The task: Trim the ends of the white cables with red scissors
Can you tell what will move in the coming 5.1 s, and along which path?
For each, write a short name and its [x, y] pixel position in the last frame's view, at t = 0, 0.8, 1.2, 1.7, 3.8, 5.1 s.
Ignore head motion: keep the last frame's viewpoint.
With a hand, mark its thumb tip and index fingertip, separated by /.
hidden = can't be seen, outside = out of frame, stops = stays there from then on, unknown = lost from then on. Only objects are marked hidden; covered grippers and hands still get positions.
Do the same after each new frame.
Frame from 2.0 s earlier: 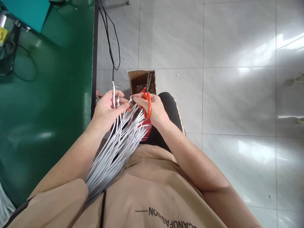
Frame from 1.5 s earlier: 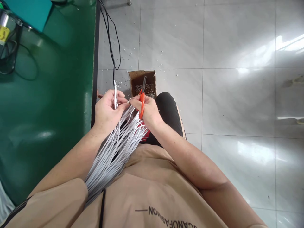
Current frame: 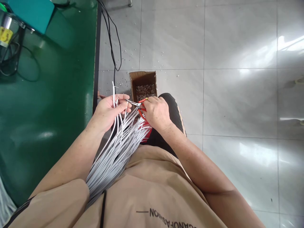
red scissors: [140, 106] [141, 106] [141, 106] [140, 106] [141, 107] [155, 96]
left hand: [130, 103]/[128, 98] [131, 104]/[129, 96] [131, 105]/[128, 96] [130, 103]/[128, 97] [132, 106]/[129, 98] [132, 111]/[131, 98]
right hand: [143, 104]/[145, 109] [145, 103]/[146, 108] [145, 104]/[148, 111] [142, 105]/[144, 109] [146, 103]/[147, 109] [143, 93]/[143, 98]

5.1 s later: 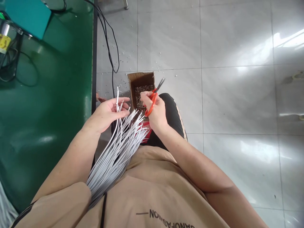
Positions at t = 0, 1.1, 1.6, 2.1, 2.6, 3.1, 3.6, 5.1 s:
red scissors: [153, 96] [142, 102] [139, 111] [138, 110] [144, 99] [145, 101] [144, 103] [138, 105]
left hand: [131, 112]/[129, 99] [131, 110]/[127, 96] [131, 109]/[127, 96] [132, 108]/[128, 98] [132, 109]/[127, 96] [132, 111]/[129, 96] [130, 106]/[130, 98] [126, 106]/[126, 99]
right hand: [141, 94]/[141, 98] [127, 102]/[130, 106] [136, 111]/[141, 116] [136, 111]/[142, 114] [131, 102]/[131, 102] [130, 104]/[130, 103] [130, 104]/[134, 109] [138, 104]/[144, 111]

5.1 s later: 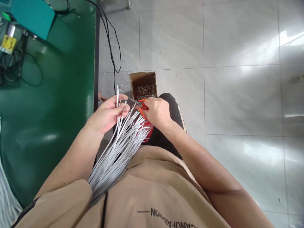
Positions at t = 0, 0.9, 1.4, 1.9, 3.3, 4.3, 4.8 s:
red scissors: [140, 105] [137, 108] [142, 104] [141, 106] [151, 98] [134, 104] [147, 105]
left hand: [128, 106]/[127, 99] [127, 108]/[125, 101] [128, 105]/[123, 99] [133, 107]/[131, 98] [134, 109]/[130, 95] [133, 112]/[133, 94] [132, 109]/[132, 105]
right hand: [139, 104]/[145, 111] [135, 106]/[141, 109] [134, 103]/[145, 110] [142, 105]/[146, 110] [140, 91]/[137, 104] [122, 105]/[130, 109] [134, 102]/[139, 111]

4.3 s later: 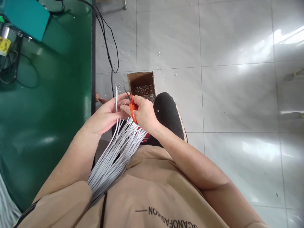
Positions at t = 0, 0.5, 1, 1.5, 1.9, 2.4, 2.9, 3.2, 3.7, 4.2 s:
red scissors: [132, 104] [145, 105] [137, 112] [138, 111] [146, 104] [146, 104] [146, 104] [137, 112] [138, 111] [143, 103]
left hand: [131, 112]/[131, 94] [130, 110]/[130, 105] [132, 110]/[127, 108] [129, 109]/[129, 108] [131, 109]/[129, 107] [131, 109]/[130, 107] [132, 110]/[130, 107] [131, 109]/[127, 107] stops
right hand: [119, 105]/[127, 109] [131, 102]/[137, 111] [135, 112]/[140, 116] [138, 110]/[142, 114] [131, 104]/[131, 105] [130, 104]/[130, 104] [131, 104]/[130, 105] [136, 113]/[139, 117] [136, 112]/[141, 116] [128, 103]/[129, 105]

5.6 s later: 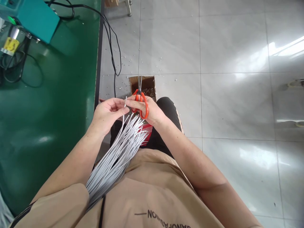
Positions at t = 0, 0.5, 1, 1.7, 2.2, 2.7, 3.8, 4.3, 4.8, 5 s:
red scissors: [140, 98] [137, 106] [137, 107] [143, 98] [144, 99] [144, 100] [164, 108] [155, 106] [151, 114] [151, 117]
bundle of white cables: [115, 154] [115, 154] [115, 155] [116, 155] [115, 155] [114, 155] [98, 167] stops
left hand: [130, 109]/[127, 103] [131, 108]/[126, 103] [130, 107]/[127, 105] [130, 107]/[129, 105] [130, 107]/[130, 106] [132, 110]/[131, 109] [94, 145]/[95, 130] unknown
right hand: [124, 101]/[126, 103] [132, 106]/[138, 111] [136, 108]/[140, 110] [131, 102]/[129, 102] [129, 102]/[129, 102] [131, 99]/[133, 105] [158, 107]/[159, 113] [156, 109]/[156, 105] [147, 114]/[147, 116] [146, 117]/[145, 118]

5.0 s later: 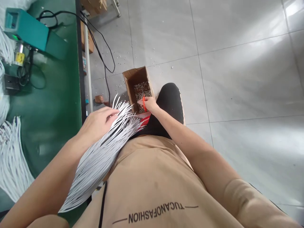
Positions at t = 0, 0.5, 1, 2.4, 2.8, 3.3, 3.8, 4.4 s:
red scissors: [144, 103] [137, 103] [138, 101] [137, 97] [136, 97] [131, 105] stops
bundle of white cables: [101, 151] [104, 147] stops
left hand: [116, 115]/[120, 114] [126, 105]/[127, 106] [128, 105]/[128, 107] [124, 102]/[128, 95] [124, 103]/[125, 96] [123, 103]/[122, 96] [124, 103]/[122, 96] [123, 104]/[121, 101]
right hand: [138, 103]/[138, 104] [131, 103]/[133, 105] [131, 101]/[134, 103] [125, 98]/[128, 100] [126, 98]/[128, 101] [130, 106]/[133, 107] [131, 105]/[135, 108] [133, 104]/[137, 107]

